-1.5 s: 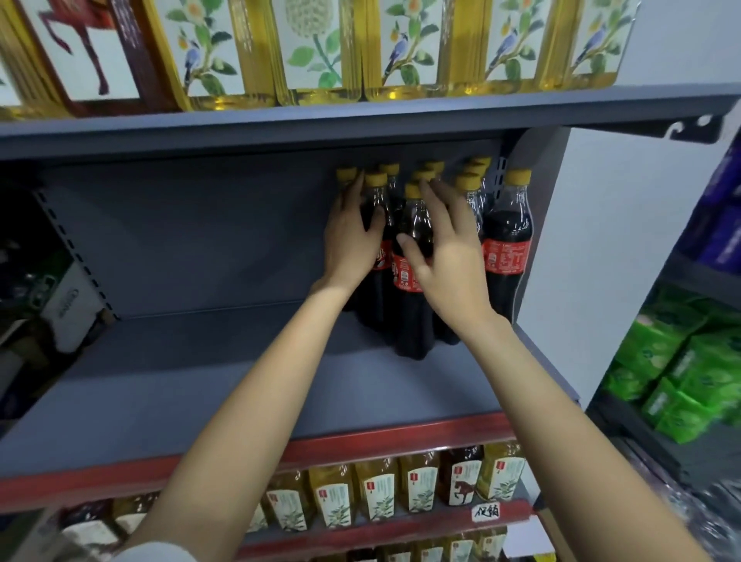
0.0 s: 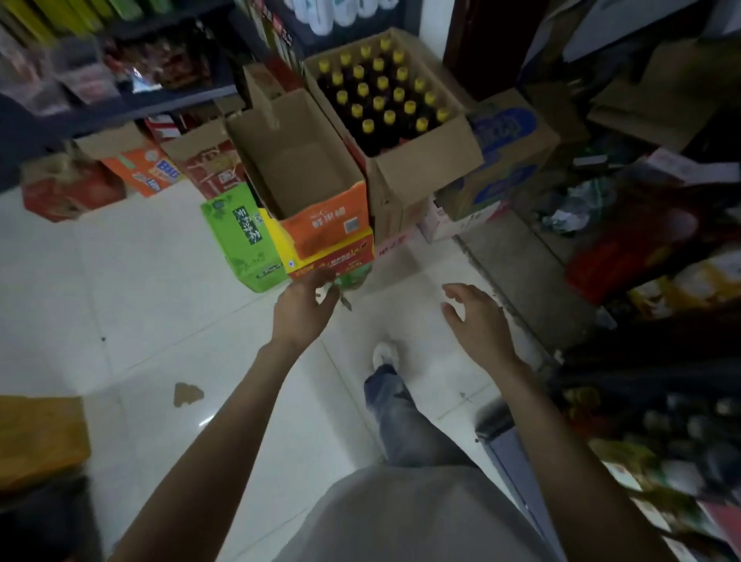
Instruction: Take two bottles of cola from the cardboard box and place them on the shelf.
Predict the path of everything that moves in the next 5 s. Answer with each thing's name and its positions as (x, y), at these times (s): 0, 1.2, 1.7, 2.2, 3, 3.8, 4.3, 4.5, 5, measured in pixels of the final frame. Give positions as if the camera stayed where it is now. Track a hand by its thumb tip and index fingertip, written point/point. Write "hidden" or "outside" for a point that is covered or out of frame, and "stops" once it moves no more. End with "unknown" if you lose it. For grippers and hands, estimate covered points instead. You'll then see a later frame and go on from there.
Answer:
yellow-capped cola bottle: hidden (369, 141) (366, 41) (430, 105) outside hidden hidden hidden hidden
yellow-capped cola bottle: hidden (389, 126) (406, 45) (459, 167) outside hidden hidden hidden hidden
left hand: (335, 288)/(334, 276) (371, 146)/(364, 132) (383, 43)/(382, 30) (448, 99)/(465, 93) outside unknown
right hand: (446, 305)/(445, 290) (383, 130)/(389, 122) (409, 47)/(423, 37) (475, 161)/(492, 160) outside unknown

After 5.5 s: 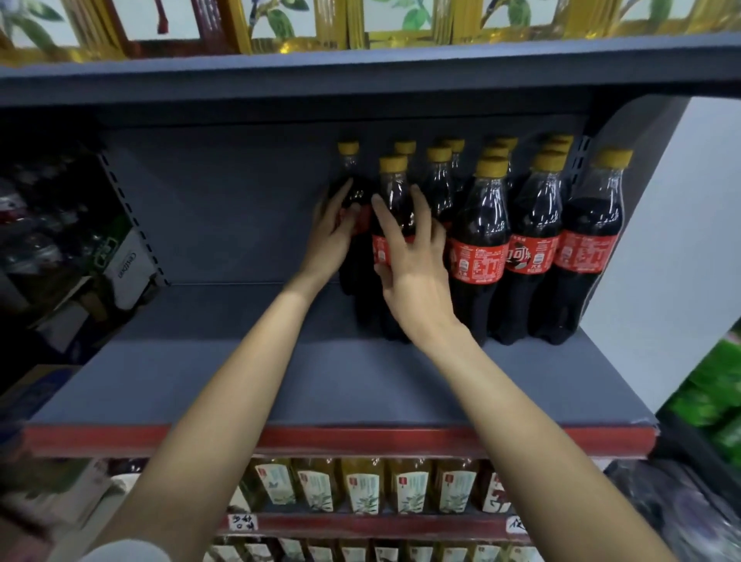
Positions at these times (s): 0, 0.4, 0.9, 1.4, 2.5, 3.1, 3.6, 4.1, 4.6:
yellow-capped cola bottle: (391, 249) (365, 238) (361, 232) stops
left hand: (353, 204)/(349, 178) (371, 218)/(357, 183) (318, 238)/(305, 207) outside outside outside outside outside outside
right hand: (391, 267)/(378, 197) (369, 256)/(385, 196) (358, 266)/(379, 222) outside outside outside outside outside outside

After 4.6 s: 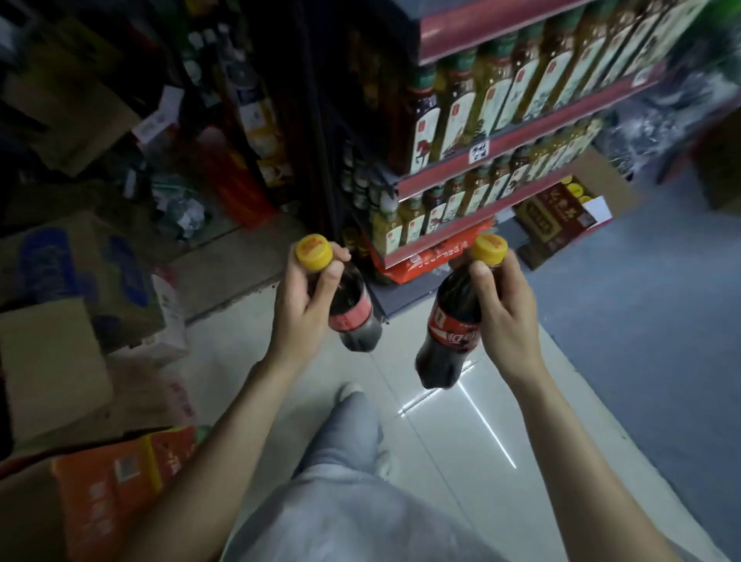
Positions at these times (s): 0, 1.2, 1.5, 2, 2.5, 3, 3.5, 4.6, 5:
yellow-capped cola bottle: (344, 301) outside outside outside outside stops
yellow-capped cola bottle: (455, 319) outside outside outside outside stops
left hand: (336, 260)/(340, 253) outside outside outside outside (366, 351)/(368, 341) (93, 500)/(83, 495) outside outside
right hand: (474, 257)/(463, 244) outside outside outside outside (405, 283)/(391, 288) (152, 369)/(136, 369) outside outside

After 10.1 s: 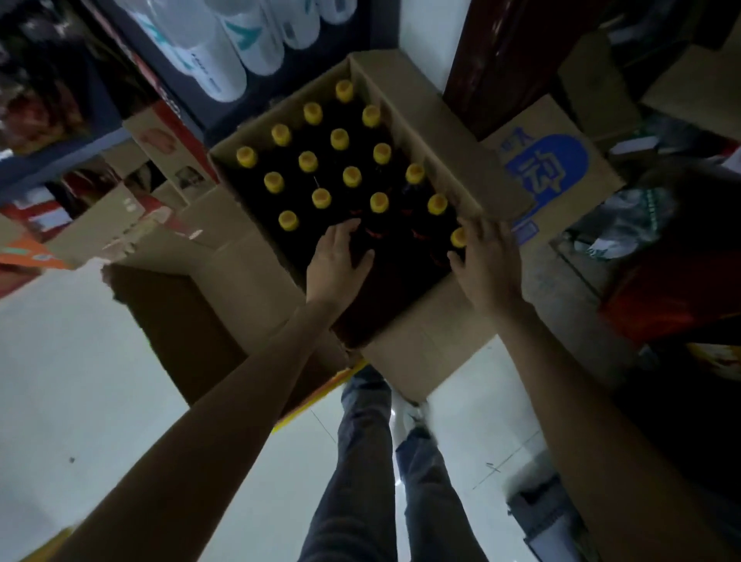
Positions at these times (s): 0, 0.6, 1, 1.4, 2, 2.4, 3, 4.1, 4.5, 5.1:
yellow-capped cola bottle: (377, 213) (378, 212) (376, 207) (552, 457) outside hidden hidden hidden hidden hidden
yellow-capped cola bottle: (459, 240) (451, 243) (510, 223) outside outside hidden hidden hidden hidden hidden
left hand: (369, 248)/(353, 220) (386, 211)/(375, 193) (394, 201)/(391, 180) (663, 495)/(594, 411) unknown
right hand: (451, 257)/(463, 224) (441, 255)/(457, 237) (516, 236)/(547, 223) outside unknown

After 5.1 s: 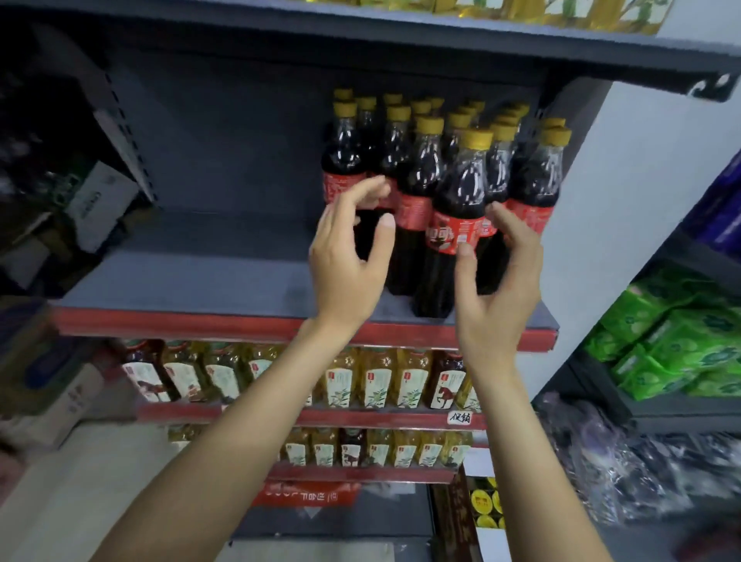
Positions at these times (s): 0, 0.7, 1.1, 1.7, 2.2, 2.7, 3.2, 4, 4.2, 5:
yellow-capped cola bottle: outside outside outside outside outside outside outside outside outside (198, 207)
yellow-capped cola bottle: outside outside outside outside outside outside outside outside outside (318, 236)
left hand: (382, 210)/(378, 179) outside outside outside outside outside outside outside outside (178, 142)/(199, 125)
right hand: (473, 242)/(497, 207) outside outside outside outside outside outside outside outside (364, 149)/(384, 126)

